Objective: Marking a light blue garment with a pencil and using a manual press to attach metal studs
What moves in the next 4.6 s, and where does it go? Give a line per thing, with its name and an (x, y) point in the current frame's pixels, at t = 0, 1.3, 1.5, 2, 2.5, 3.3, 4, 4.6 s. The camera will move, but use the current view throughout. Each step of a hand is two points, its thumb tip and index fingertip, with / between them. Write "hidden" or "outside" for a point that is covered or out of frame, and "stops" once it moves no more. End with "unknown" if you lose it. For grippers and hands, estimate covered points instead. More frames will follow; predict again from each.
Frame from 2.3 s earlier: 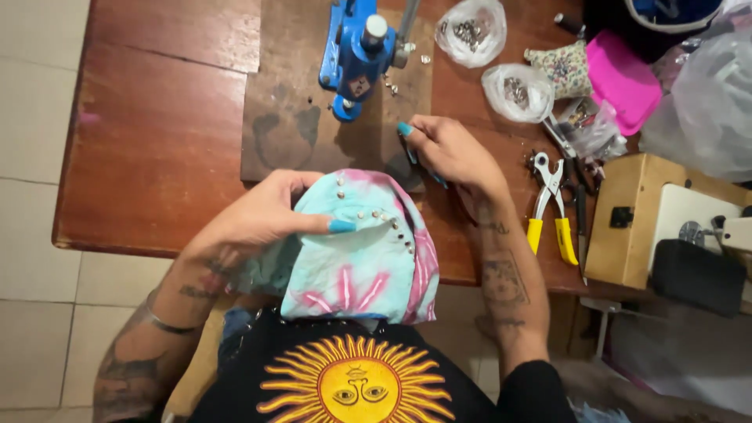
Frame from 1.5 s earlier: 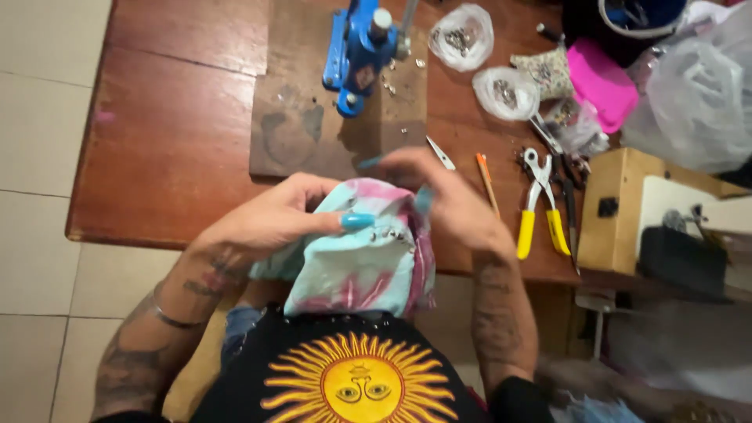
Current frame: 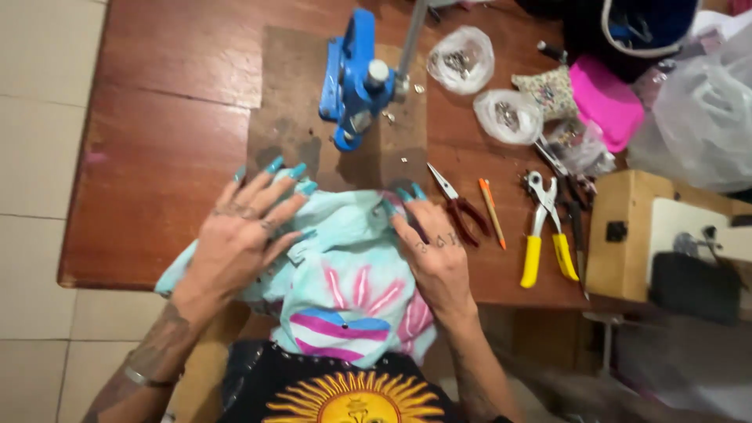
light blue painted garment with studs: (335, 270) (318, 255) (327, 270) (312, 246) (305, 240) (326, 232) (328, 241) (343, 246)
left hand: (301, 227)/(304, 192) (303, 266)/(315, 253) (330, 256)/(334, 230) (295, 252)/(306, 216) (325, 219)/(334, 204) (323, 224)/(357, 203) (303, 257)/(344, 218) (304, 262)/(343, 223)
right hand: (396, 231)/(392, 214) (409, 329)/(387, 316) (391, 335)/(389, 308) (356, 257)/(361, 195) (354, 247)/(356, 208) (375, 262)/(372, 224) (393, 262)/(382, 222) (497, 214)/(513, 201)

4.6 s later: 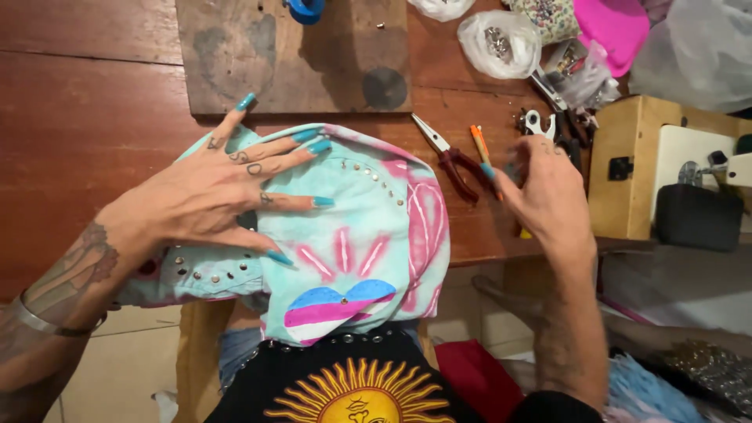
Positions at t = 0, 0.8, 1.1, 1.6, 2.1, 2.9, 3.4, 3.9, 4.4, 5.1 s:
light blue painted garment with studs: (323, 229) (296, 211) (288, 203) (286, 197) (270, 206) (265, 210) (263, 213) (262, 214) (248, 212) (273, 223)
orange and tan pencil: (485, 159) (382, 154) (393, 159) (373, 158) (387, 146) (374, 147) (373, 145) (373, 148) (385, 140) (377, 129)
left hand: (279, 254)/(320, 201) (290, 231)/(334, 177) (275, 222)/(314, 174) (295, 227)/(312, 172) (321, 205)/(317, 172) (325, 217)/(313, 180) (321, 218)/(311, 179) (320, 214)/(310, 178) (284, 176)/(283, 168) (290, 200)/(265, 171)
right hand: (496, 167)/(514, 149) (369, 149)/(384, 143) (375, 141)/(385, 145) (351, 142)/(354, 147) (355, 131)/(361, 140) (346, 135)/(353, 141) (344, 137)/(352, 143) (344, 139)/(352, 143) (356, 128)/(365, 137) (347, 125)/(354, 129)

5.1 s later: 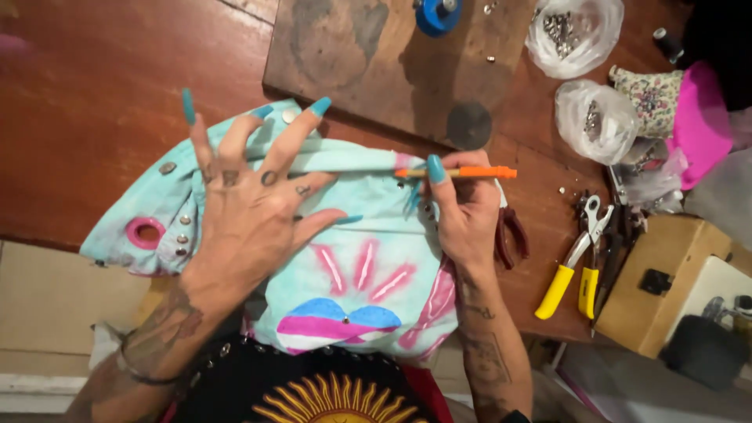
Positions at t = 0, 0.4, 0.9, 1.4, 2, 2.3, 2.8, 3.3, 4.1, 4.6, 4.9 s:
light blue painted garment with studs: (317, 241) (313, 234) (331, 234) (337, 241) (334, 235) (341, 233) (335, 233) (338, 228) (339, 228) (336, 229) (331, 230)
orange and tan pencil: (456, 173) (467, 191) (441, 173) (446, 178) (467, 177) (461, 182) (456, 180) (448, 180) (448, 182) (464, 171) (438, 166)
left hand: (343, 220)/(328, 181) (369, 194)/(366, 194) (342, 202)/(369, 181) (329, 238)/(365, 207) (327, 245)/(364, 214) (321, 242)/(355, 212) stops
right hand: (437, 165)/(440, 170) (443, 186)/(432, 176) (404, 204)/(416, 166) (408, 209)/(419, 167) (432, 176)/(424, 180) (432, 173)/(433, 179) (426, 172)/(430, 178) (420, 175)/(421, 177) (421, 175)/(425, 178) (436, 163)/(442, 172) (417, 165)/(419, 165)

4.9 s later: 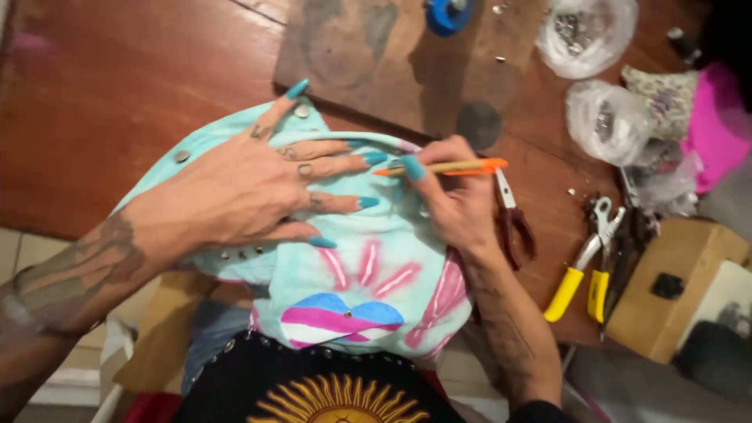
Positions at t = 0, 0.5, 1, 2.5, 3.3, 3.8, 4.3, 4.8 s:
orange and tan pencil: (442, 168) (438, 172) (435, 172) (459, 166) (422, 166) (419, 170) (430, 164) (424, 161)
left hand: (321, 242)/(359, 208) (318, 241)/(353, 211) (321, 241)/(352, 212) (313, 246)/(348, 214) (312, 250)/(349, 213) (310, 249)/(347, 215) (309, 248)/(345, 215) (299, 254)/(341, 216)
right hand: (421, 167)/(423, 167) (409, 166)/(413, 170) (405, 167)/(411, 171) (431, 155)/(440, 162) (392, 164)/(398, 167) (388, 167)/(394, 169) (399, 160)/(404, 166) (404, 161)/(405, 157)

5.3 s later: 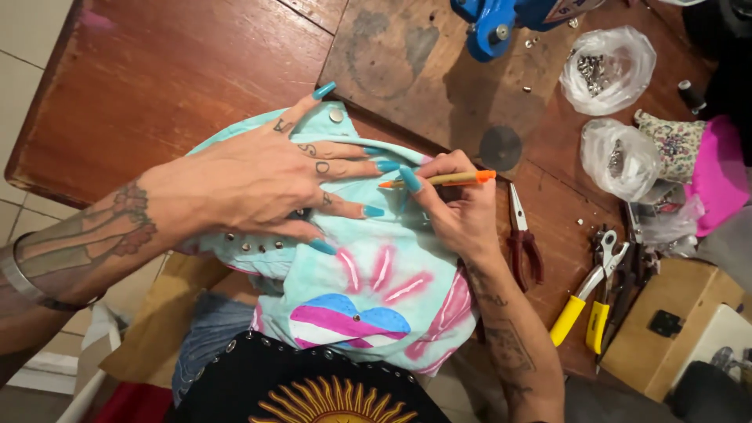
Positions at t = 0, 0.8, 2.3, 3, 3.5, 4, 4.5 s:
light blue painted garment with studs: (350, 235) (349, 235) (339, 242) (340, 244) (333, 248) stops
orange and tan pencil: (437, 180) (435, 179) (418, 183) (434, 175) (405, 188) (406, 186) (440, 183)
left hand: (316, 244)/(365, 213) (321, 246)/(362, 216) (317, 247)/(364, 217) (306, 252)/(352, 222) (304, 256)/(350, 223) stops
right hand: (413, 176)/(419, 176) (409, 175)/(415, 177) (393, 180)/(398, 181) (407, 173)/(417, 176) (379, 186)/(386, 186) (380, 185)/(385, 186) (411, 178)/(417, 178)

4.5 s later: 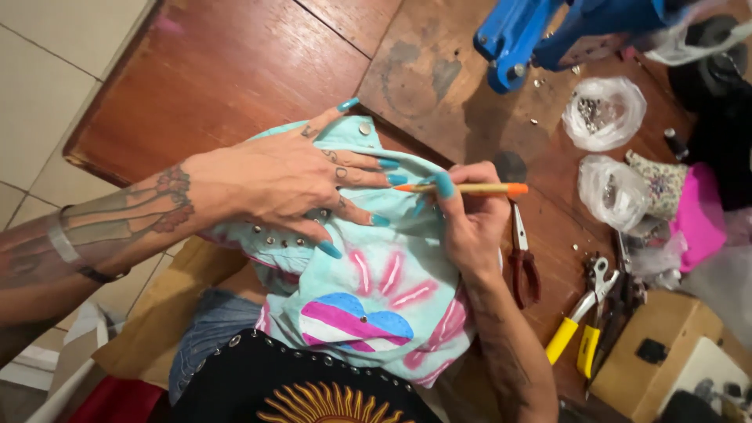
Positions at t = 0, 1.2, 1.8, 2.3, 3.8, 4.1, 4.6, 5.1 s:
light blue painted garment with studs: (355, 244) (354, 245) (354, 242) (371, 253) (407, 286) (405, 277) (417, 270) (406, 269)
orange and tan pencil: (461, 188) (409, 195) (429, 189) (503, 199) (491, 351) (433, 322) (474, 320) (459, 267)
left hand: (324, 247)/(370, 222) (320, 250)/(367, 224) (318, 253)/(366, 223) (353, 187)/(314, 132) (407, 228)/(387, 190) (418, 231)/(403, 186) (422, 217)/(414, 179) (401, 221)/(399, 181)
right hand: (436, 181)/(439, 183) (387, 195)/(390, 195) (411, 189)/(414, 189) (470, 208)/(478, 186) (476, 345)/(474, 327) (408, 315)/(419, 294) (463, 329)/(450, 301) (432, 269)/(431, 243)

